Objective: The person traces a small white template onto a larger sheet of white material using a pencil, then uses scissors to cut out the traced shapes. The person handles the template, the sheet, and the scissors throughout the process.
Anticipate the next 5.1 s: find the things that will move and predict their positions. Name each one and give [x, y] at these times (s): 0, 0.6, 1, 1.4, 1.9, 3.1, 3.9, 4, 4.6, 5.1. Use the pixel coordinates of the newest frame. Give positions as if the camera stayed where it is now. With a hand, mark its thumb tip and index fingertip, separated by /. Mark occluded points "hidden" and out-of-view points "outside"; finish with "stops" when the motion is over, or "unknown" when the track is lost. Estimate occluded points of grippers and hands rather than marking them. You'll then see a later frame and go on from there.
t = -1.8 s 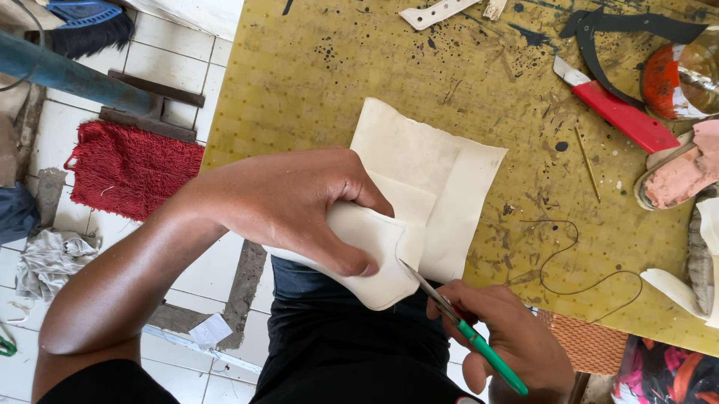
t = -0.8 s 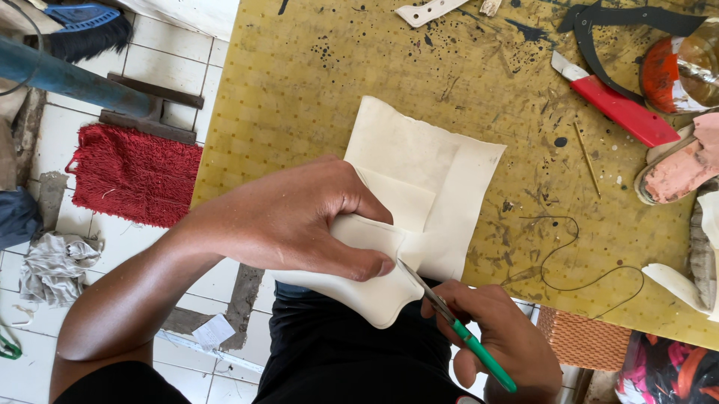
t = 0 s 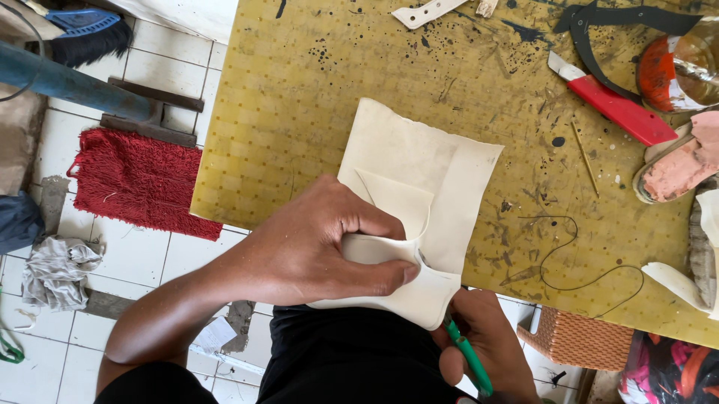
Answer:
scissors with green and red handles: [453, 327] [457, 350] [464, 345] [579, 256] [507, 277] [452, 235] [542, 153] [511, 223] [380, 331] [386, 335]
large white sheet with pencil outlines: [422, 185] [423, 184] [420, 181] [420, 181] [420, 181] [307, 170] [315, 181] [312, 178] [293, 184] [288, 205]
rounded white cut-out piece: [382, 260] [394, 266] [399, 266] [523, 161] [464, 86] stops
left hand: [417, 274]/[351, 285] [436, 279]/[365, 291] [431, 274]/[370, 292] [505, 148]/[524, 130] [421, 266]/[394, 184] [164, 224]/[134, 193] [309, 282]/[276, 240] [308, 279]/[283, 241] [313, 294]/[299, 260] [310, 305]/[300, 281]
right hand: [460, 371]/[449, 347] [453, 373]/[437, 350] [457, 357]/[448, 353] [549, 265]/[553, 259] [479, 290]/[491, 271] [430, 259]/[458, 237] [501, 186]/[536, 149] [474, 254]/[495, 228] [374, 359]/[367, 348] [384, 368]/[377, 350]

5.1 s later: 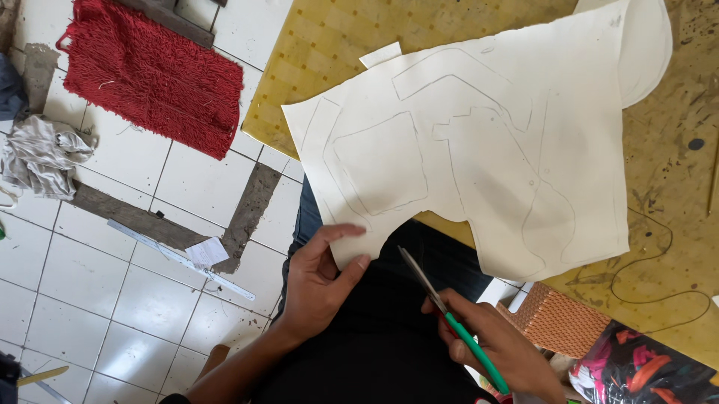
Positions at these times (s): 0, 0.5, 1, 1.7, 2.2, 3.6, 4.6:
scissors with green and red handles: [444, 311] [450, 290] [447, 285] [432, 279] [431, 280] [683, 161] [440, 304]
large white sheet with pencil outlines: [472, 155] [459, 180] [442, 172] [446, 185] [469, 179] [486, 146] [414, 130]
left hand: [367, 263]/[359, 234] [368, 268]/[379, 211] [366, 265]/[386, 204] [383, 279]/[407, 215] [382, 283]/[408, 211] [352, 234]/[337, 201] [364, 241]/[337, 197]
right hand: [448, 348]/[424, 320] [458, 334]/[434, 310] [459, 316]/[436, 307] [429, 328]/[422, 298] [430, 328]/[443, 305] [658, 314]/[640, 269] [439, 339]/[429, 320]

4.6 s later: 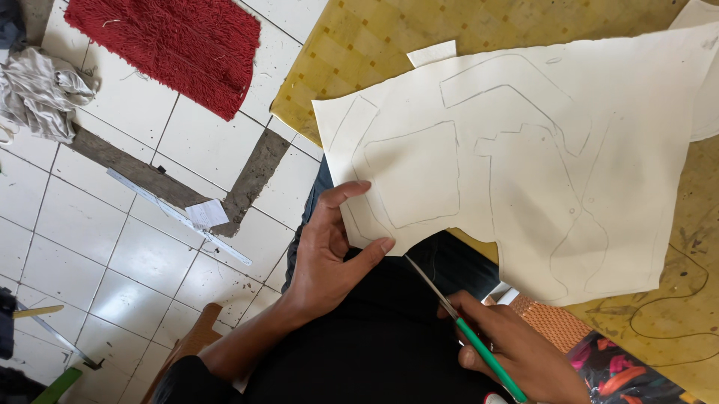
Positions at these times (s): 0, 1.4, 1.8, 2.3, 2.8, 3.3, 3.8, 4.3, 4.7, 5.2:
scissors with green and red handles: [455, 315] [442, 317] [437, 326] [433, 324] stops
large white sheet with pencil outlines: [511, 168] [502, 172] [496, 178] [491, 181] stops
left hand: [390, 248]/[367, 196] [395, 265]/[381, 219] [402, 277]/[388, 223] [402, 277]/[380, 215] [401, 281]/[371, 211] [404, 281]/[375, 212] [403, 281]/[373, 210] [404, 281]/[365, 205] [401, 268]/[386, 219] [401, 272]/[378, 210]
right hand: [452, 352]/[440, 328] [444, 359]/[425, 325] [440, 370]/[418, 327] [436, 366]/[412, 326] stops

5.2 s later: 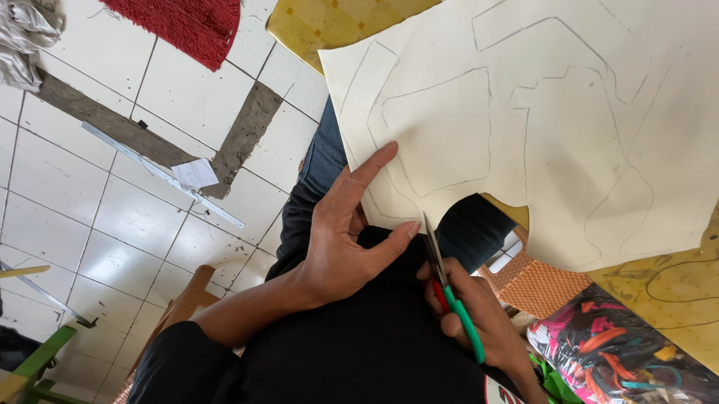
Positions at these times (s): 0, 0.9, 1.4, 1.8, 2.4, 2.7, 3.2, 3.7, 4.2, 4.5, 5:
scissors with green and red handles: [445, 284] [445, 285] [444, 284] [443, 281] [446, 273] [451, 272] [467, 271] [475, 266] [470, 269] [470, 274] [468, 276]
large white sheet with pencil outlines: [530, 123] [529, 123] [529, 123] [529, 124] [527, 121] [524, 121] [523, 119] [521, 116] [532, 116] [536, 116] [544, 115]
left hand: [415, 229]/[392, 158] [417, 230]/[390, 154] [418, 229]/[389, 155] [416, 229]/[390, 155] [415, 229]/[390, 151] [412, 230]/[387, 152] [409, 221]/[386, 149] [414, 226]/[402, 151] [424, 233]/[418, 157] [431, 239]/[424, 157] [420, 214]/[417, 149]
right hand: [452, 325]/[421, 288] [452, 327]/[420, 289] [449, 324]/[422, 290] [447, 319]/[420, 285] [454, 311]/[423, 282] [458, 307]/[430, 282] [473, 302]/[448, 281] [478, 299]/[459, 283] [466, 300]/[451, 280] [482, 317]/[443, 283] [480, 324]/[455, 292]

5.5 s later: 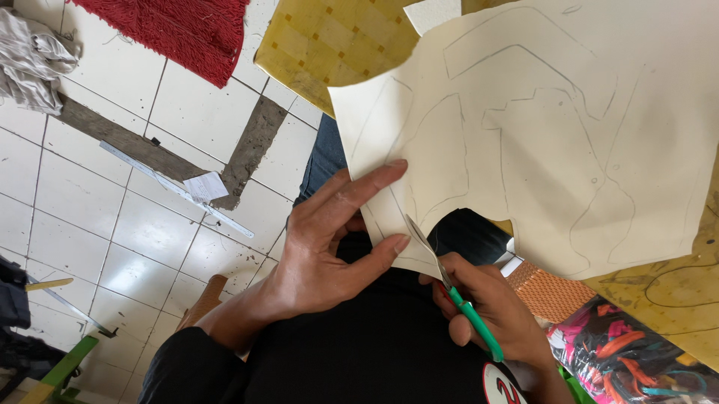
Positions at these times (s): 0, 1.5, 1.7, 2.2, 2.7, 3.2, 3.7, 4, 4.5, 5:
large white sheet with pencil outlines: [512, 139] [528, 144] [526, 144] [526, 145] [526, 146] [533, 144] [538, 142] [541, 142] [540, 145] [539, 147]
left hand: [406, 239]/[397, 173] [403, 238]/[394, 170] [405, 240]/[396, 170] [405, 244]/[399, 175] [409, 246]/[401, 182] [397, 226]/[401, 187] [405, 238]/[396, 183] [393, 227]/[391, 188] [410, 246]/[399, 193] [399, 231]/[396, 196]
right hand: [460, 332]/[425, 293] [460, 334]/[423, 286] [465, 335]/[419, 287] [455, 333]/[423, 285] [451, 331]/[424, 287] [454, 330]/[418, 287] [454, 328]/[416, 286] [456, 332]/[416, 289] [453, 330]/[418, 289] [453, 327]/[412, 285]

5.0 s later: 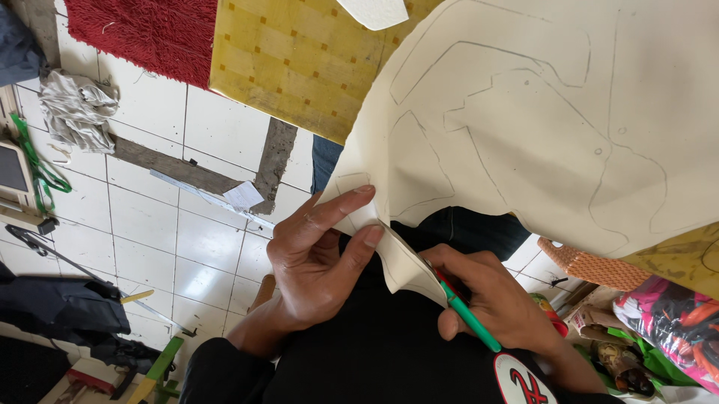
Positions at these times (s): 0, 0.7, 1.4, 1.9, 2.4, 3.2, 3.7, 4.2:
scissors with green and red handles: [445, 287] [449, 290] [447, 286] [447, 285] [442, 282] [439, 281] [432, 271] [439, 212]
large white sheet with pencil outlines: [515, 123] [515, 126] [518, 128] [518, 129] [517, 131] [515, 135] [526, 131] [576, 91]
left hand: [377, 235]/[367, 200] [393, 243]/[375, 196] [400, 242]/[380, 198] [405, 243]/[385, 199] [396, 236]/[382, 198] [402, 243]/[376, 191] [395, 238]/[353, 167] [400, 175]/outside
right hand: [445, 329]/[414, 282] [451, 328]/[418, 290] [454, 329]/[416, 289] [458, 327]/[421, 293] [451, 327]/[421, 290] [446, 325]/[425, 294] [437, 323]/[412, 281] [441, 305]/[399, 216]

